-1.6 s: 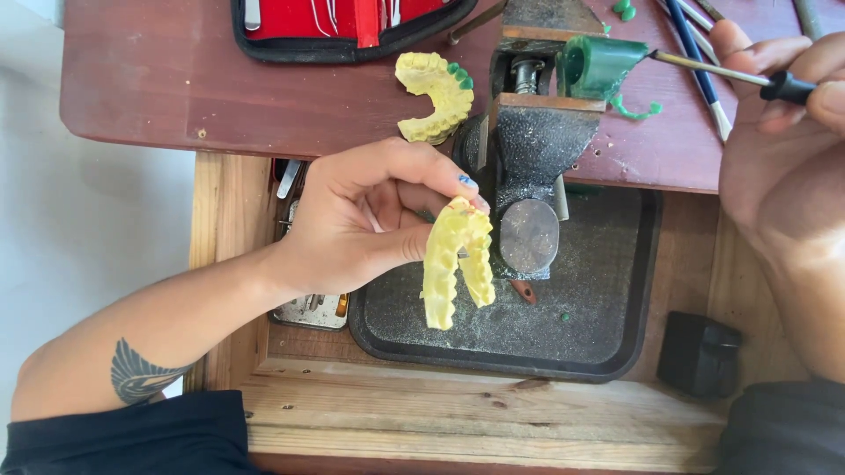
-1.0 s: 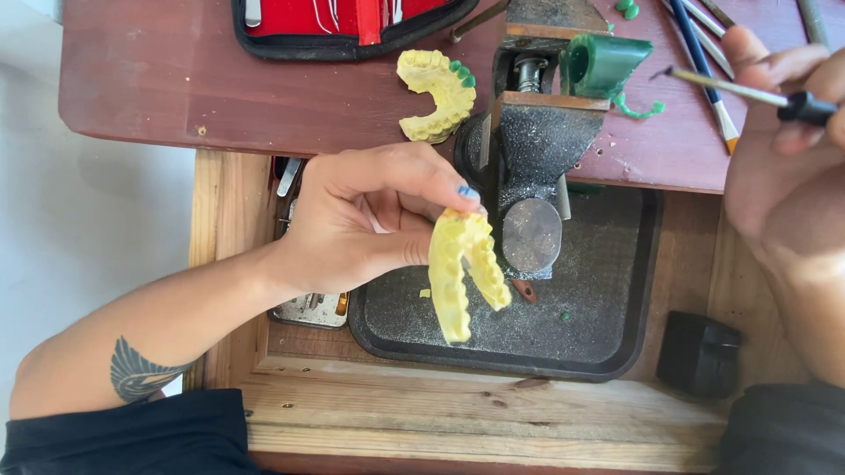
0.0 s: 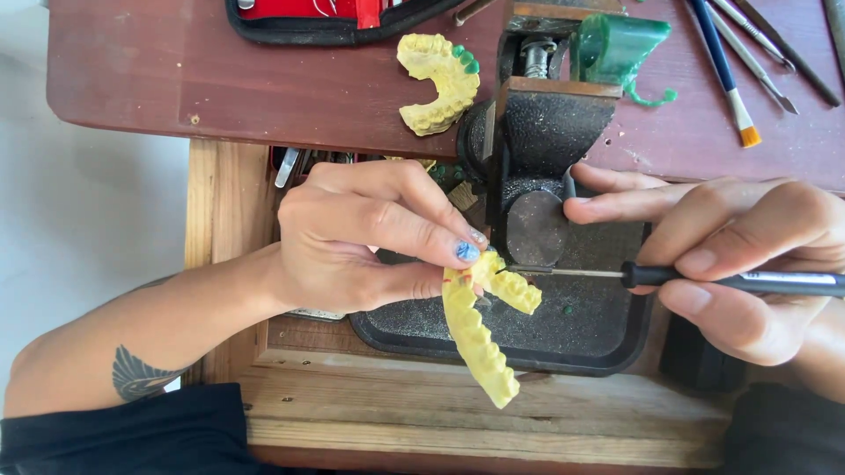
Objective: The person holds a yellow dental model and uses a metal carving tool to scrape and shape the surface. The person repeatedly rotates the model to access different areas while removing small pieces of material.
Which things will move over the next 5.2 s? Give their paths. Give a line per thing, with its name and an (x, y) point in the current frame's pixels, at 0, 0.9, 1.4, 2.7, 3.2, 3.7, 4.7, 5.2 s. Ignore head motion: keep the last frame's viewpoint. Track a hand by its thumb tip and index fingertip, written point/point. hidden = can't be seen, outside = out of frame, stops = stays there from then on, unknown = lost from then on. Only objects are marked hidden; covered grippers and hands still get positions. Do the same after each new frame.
yellow dental model with red marks: (461, 301) (462, 300) (461, 300) (461, 299) (451, 287) (450, 262) (451, 255) (449, 252)
black-handled metal carving tool: (664, 276) (662, 273) (661, 273) (663, 268) (668, 261) (664, 260) stops
left hand: (457, 285)/(460, 254) (459, 288)/(462, 258) (460, 290)/(463, 260) (461, 287)/(461, 260) (459, 275)/(464, 240) (455, 257)/(486, 210) (463, 252)/(492, 205) (462, 243)/(494, 199)
right hand: (685, 284)/(706, 266) (680, 280)/(708, 264) (675, 277)/(697, 266) (681, 271)/(711, 254) (688, 268)/(717, 245) (685, 266)/(710, 245) stops

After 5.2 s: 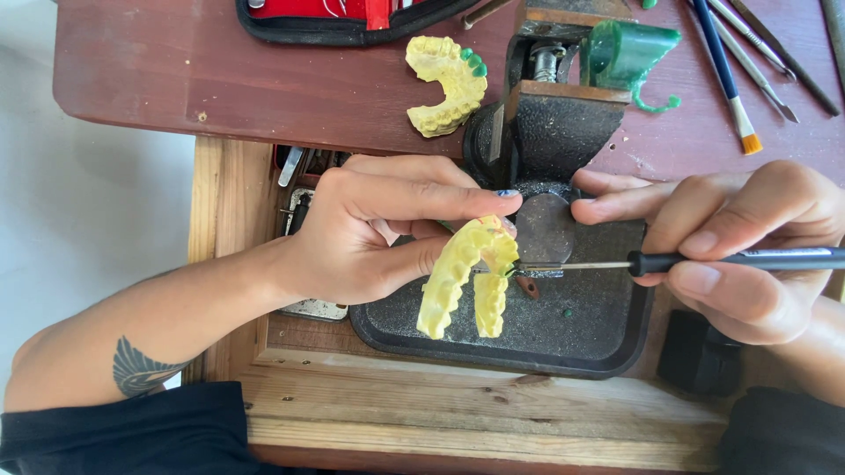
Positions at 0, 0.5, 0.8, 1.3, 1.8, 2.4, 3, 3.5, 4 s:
left hand: (471, 244)/(504, 201) (471, 243)/(507, 197) (469, 242)/(508, 198) (471, 243)/(506, 197) (470, 245)/(505, 200) (473, 248)/(505, 202) (474, 247)/(504, 202) (469, 253)/(504, 211) (468, 260)/(496, 222)

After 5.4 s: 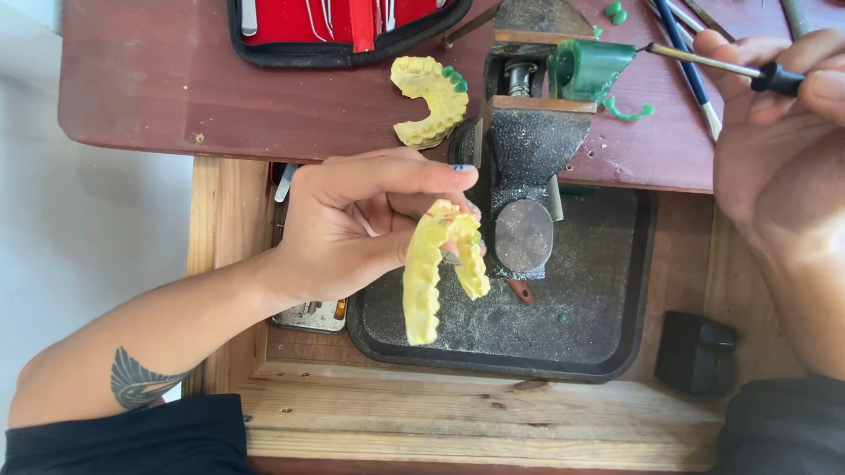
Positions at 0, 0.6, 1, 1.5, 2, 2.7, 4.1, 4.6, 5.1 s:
yellow dental model with red marks: (430, 240) (439, 258) (439, 261) (438, 299) (445, 311) (441, 307) (442, 309) (429, 294) (425, 259)
black-handled metal carving tool: (774, 78) (773, 79) (775, 77) (707, 211) (645, 278) (638, 272) (638, 270) (721, 202) (771, 92)
left hand: (443, 239)/(462, 179) (443, 262)/(461, 213) (446, 263)/(464, 213) (453, 296)/(454, 257) (456, 304)/(456, 272) (458, 301)/(456, 271) (454, 302)/(455, 270) (453, 289)/(456, 245) (438, 250)/(455, 204)
right hand: (808, 83)/(802, 102) (806, 81)/(795, 113) (806, 83)/(795, 107) (746, 228)/(757, 201) (662, 280)/(681, 265) (654, 269)/(676, 261) (654, 269)/(676, 261) (764, 210)/(770, 196) (812, 101)/(801, 110)

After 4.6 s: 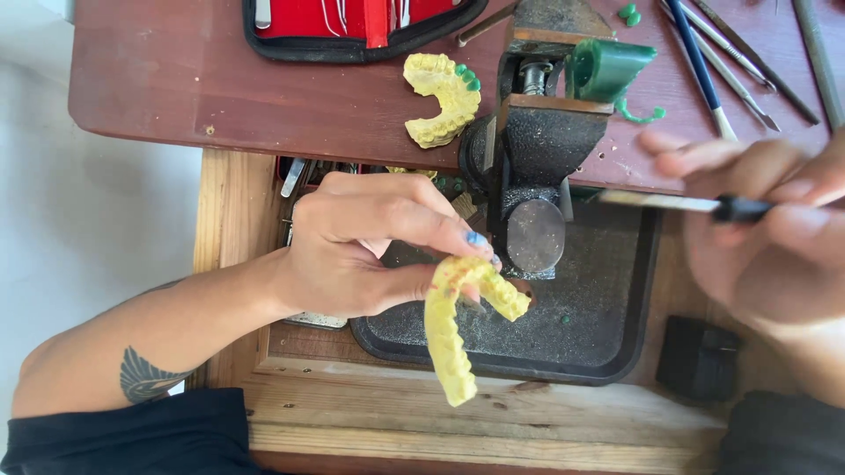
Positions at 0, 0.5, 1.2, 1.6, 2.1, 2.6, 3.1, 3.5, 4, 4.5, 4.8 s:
yellow dental model with red marks: (442, 293) (439, 258) (447, 272) (446, 271) (446, 272) (445, 273) (445, 279) (459, 321) stops
black-handled metal carving tool: (737, 208) (788, 100) (777, 98) (778, 95) (779, 97) (779, 98) (797, 113) (666, 285) (654, 290) stops
left hand: (466, 289)/(471, 244) (452, 249)/(471, 203) (458, 263)/(475, 226) (458, 266)/(472, 227) (457, 264)/(473, 227) (461, 264)/(473, 227) (459, 277)/(462, 233) (477, 315)/(468, 287) (466, 304)/(472, 285) stops
right hand: (780, 218)/(788, 203) (829, 109)/(818, 118) (808, 111)/(821, 100) (807, 111)/(824, 96) (813, 113)/(822, 101) (812, 111)/(823, 99) (826, 136)/(822, 145) (688, 290)/(707, 272) (676, 301)/(693, 280) (669, 299)/(690, 283) (670, 293)/(690, 279)

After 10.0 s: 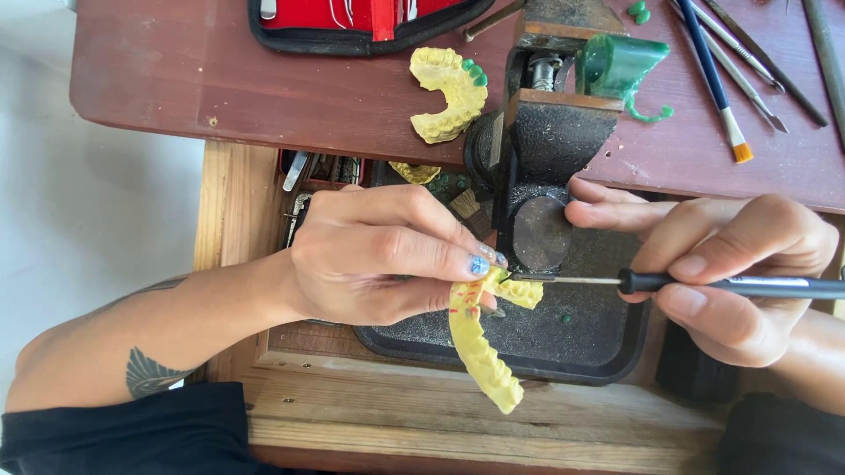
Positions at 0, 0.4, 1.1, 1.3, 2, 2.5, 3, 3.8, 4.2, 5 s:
yellow dental model with red marks: (465, 309) (466, 309) (465, 309) (466, 308) (466, 308) (458, 294) (455, 290) (466, 246) stops
black-handled metal carving tool: (661, 281) (661, 282) (662, 280) (662, 280) (663, 281) (664, 273) (662, 272) (667, 264) (661, 259) (658, 254)
left hand: (473, 302)/(477, 271) (473, 302)/(477, 271) (471, 302)/(478, 272) (473, 302)/(477, 271) (474, 305)/(478, 271) (467, 281)/(480, 250) (475, 281)/(484, 242) (462, 262)/(497, 197) (467, 254)/(503, 195) (471, 250)/(503, 190)
right hand: (684, 287)/(700, 278) (678, 288)/(699, 276) (678, 281)/(703, 274) (678, 283)/(704, 275) (683, 284)/(703, 275) (685, 280)/(708, 265) (676, 279)/(699, 268) (694, 273)/(714, 254) (678, 264)/(706, 246) (675, 258)/(699, 241)

